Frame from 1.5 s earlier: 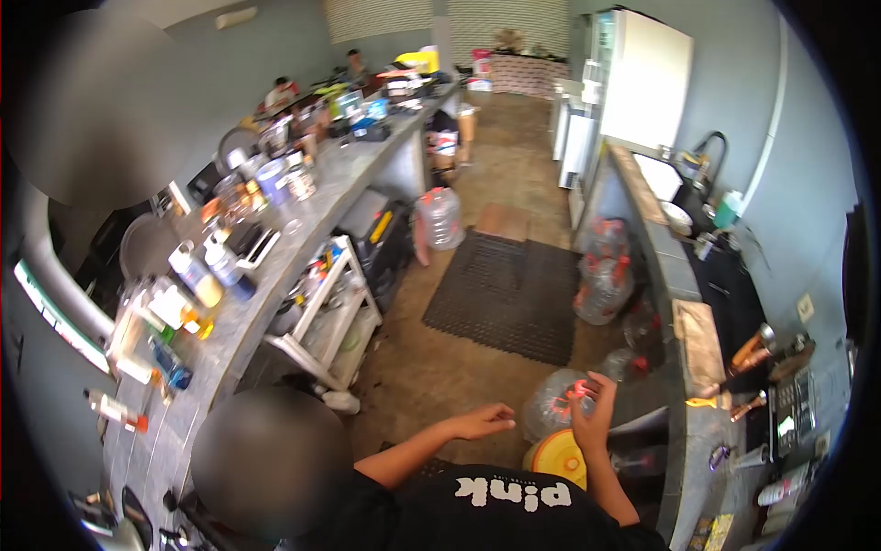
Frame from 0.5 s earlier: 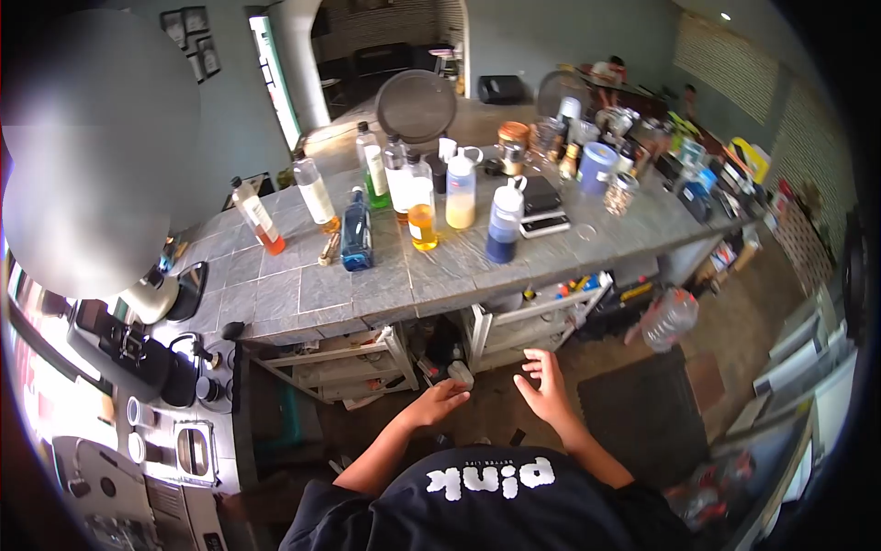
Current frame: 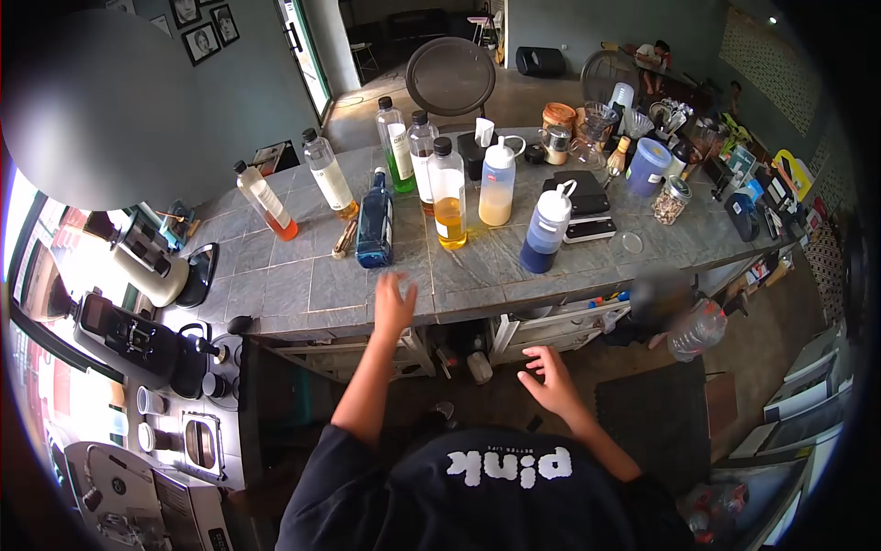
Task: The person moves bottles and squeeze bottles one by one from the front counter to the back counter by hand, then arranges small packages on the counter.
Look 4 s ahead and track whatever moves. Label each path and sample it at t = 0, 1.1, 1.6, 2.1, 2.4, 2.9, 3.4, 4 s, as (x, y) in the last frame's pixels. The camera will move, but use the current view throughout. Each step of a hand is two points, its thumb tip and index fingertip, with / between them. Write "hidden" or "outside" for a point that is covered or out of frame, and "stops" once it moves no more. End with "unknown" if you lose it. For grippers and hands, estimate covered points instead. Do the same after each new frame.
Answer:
blue syrup bottle with white cap: (374, 223) (371, 237) (374, 245) (416, 249) (474, 298) (546, 422) outside outside
left hand: (414, 288)/(403, 275) (371, 232)/(368, 226) (371, 259)/(366, 240) (396, 282)/(413, 252) (454, 328)/(476, 289) (528, 443)/(553, 413) outside outside
right hand: (520, 377)/(527, 353) (464, 333)/(476, 315) (387, 319)/(398, 298) (384, 323)/(415, 287) (426, 353)/(469, 328) (482, 460)/(522, 454) outside outside

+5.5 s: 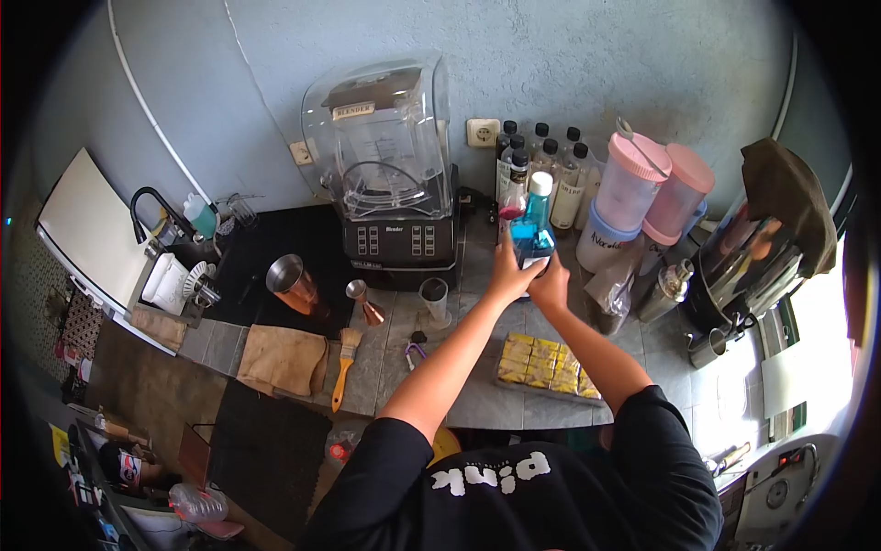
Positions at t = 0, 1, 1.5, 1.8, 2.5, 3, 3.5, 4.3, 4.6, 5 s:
blue syrup bottle with white cap: (531, 227) (513, 229) stops
left hand: (543, 260)/(515, 225) (481, 366)/(473, 339) (381, 541)/(375, 532) outside unknown
right hand: (522, 268)/(543, 249) (497, 279)/(533, 244) (400, 470)/(400, 449) outside unknown

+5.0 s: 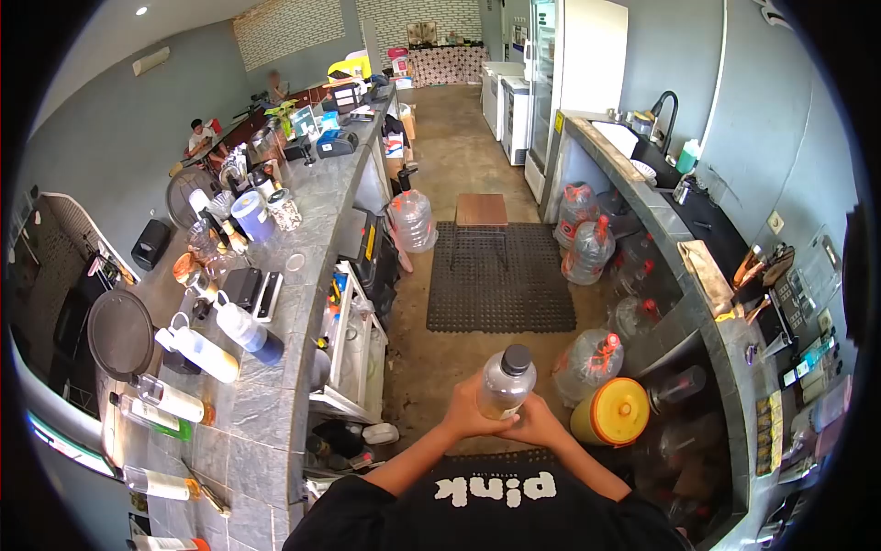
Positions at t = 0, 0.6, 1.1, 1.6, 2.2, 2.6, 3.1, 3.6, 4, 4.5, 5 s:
clear bottle of yellow syrup: (505, 384) (623, 359) (696, 342) (764, 358) (833, 374) (821, 379) stops
left hand: (515, 417)/(507, 383) (624, 395)/(618, 356) (680, 373)/(691, 343) (723, 372)/(731, 358) (761, 374)/(763, 372) (775, 383)/(776, 382) (775, 382)/(775, 381) (767, 382)/(767, 380) (744, 369)/(744, 365) (610, 409)/(607, 401) (454, 477)/(446, 471)
right hand: (495, 430)/(499, 391) (606, 402)/(609, 365) (669, 374)/(684, 354) (737, 363)/(748, 361) (819, 372)/(826, 382) (810, 378)/(815, 390) (803, 377)/(809, 388) (792, 387)/(802, 394) (800, 388)/(806, 392) (643, 357)/(647, 341) (465, 426)/(453, 414)

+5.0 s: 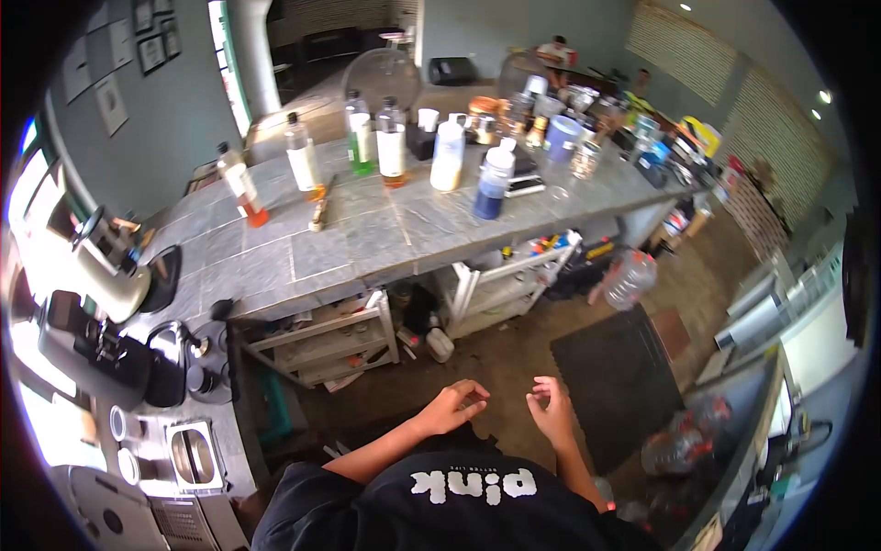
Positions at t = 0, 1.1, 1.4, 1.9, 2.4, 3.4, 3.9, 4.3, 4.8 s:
clear bottle of brown syrup: (391, 143) (391, 143) (391, 143) (393, 143) (409, 167) (543, 386) outside outside outside
left hand: (484, 405)/(485, 396) (423, 240)/(420, 234) (381, 226)/(379, 220) (304, 190)/(300, 185) (312, 163)/(285, 156) (495, 417)/(521, 390) outside/(559, 543) outside outside
right hand: (529, 396)/(537, 379) (458, 252)/(461, 233) (418, 200)/(425, 178) (377, 142)/(396, 128) (395, 165)/(411, 151) (524, 382)/(559, 379) outside outside outside

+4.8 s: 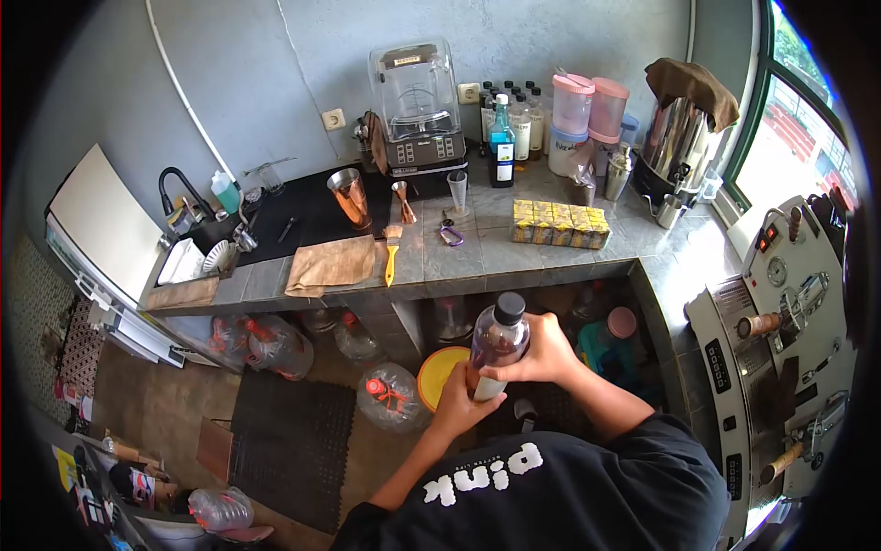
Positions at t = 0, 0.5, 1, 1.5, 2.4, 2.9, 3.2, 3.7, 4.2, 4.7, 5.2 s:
clear bottle of brown syrup: (497, 347) (545, 213) (552, 135) (539, 138) (536, 137) (538, 127) stops
left hand: (503, 396)/(479, 366) (496, 318)/(482, 294) (496, 250)/(486, 235) (490, 247)/(478, 234) (512, 243)/(502, 231) (485, 282)/(470, 273) (465, 394)/(444, 387) outside outside outside unknown
right hand: (488, 374)/(497, 333) (543, 209)/(553, 195) (543, 127)/(561, 125) (533, 130)/(549, 124) (533, 156)/(544, 152) (529, 152)/(535, 151) (455, 221)/(451, 217) outside outside outside unknown

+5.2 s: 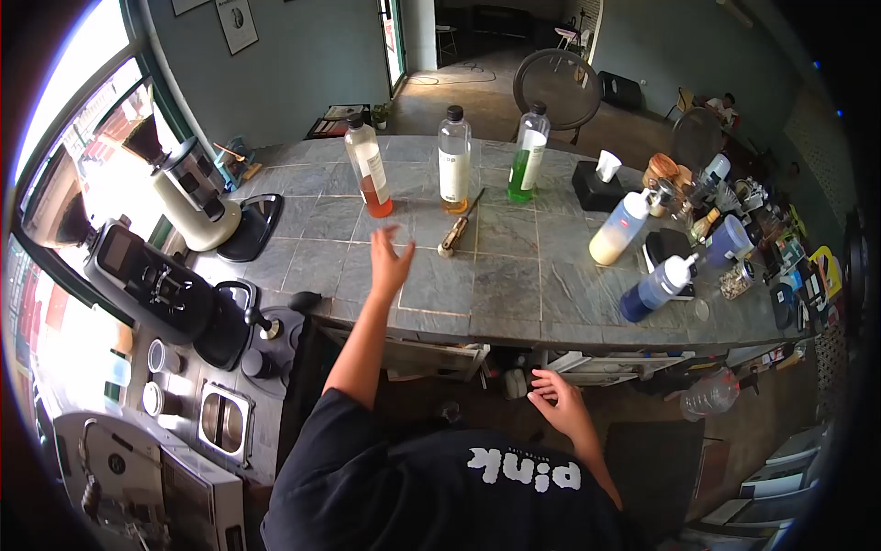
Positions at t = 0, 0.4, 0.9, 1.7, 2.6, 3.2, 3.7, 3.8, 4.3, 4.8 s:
clear bottle of red-orange syrup: (369, 167) (368, 164) (379, 165) (614, 473) hidden hidden hidden hidden hidden hidden
left hand: (411, 245)/(393, 229) (390, 188)/(365, 178) (403, 197)/(385, 182) (552, 495)/(584, 474) outside unknown
right hand: (530, 395)/(536, 371) (485, 337)/(491, 316) (486, 332)/(494, 313) (589, 501)/(610, 485) outside unknown

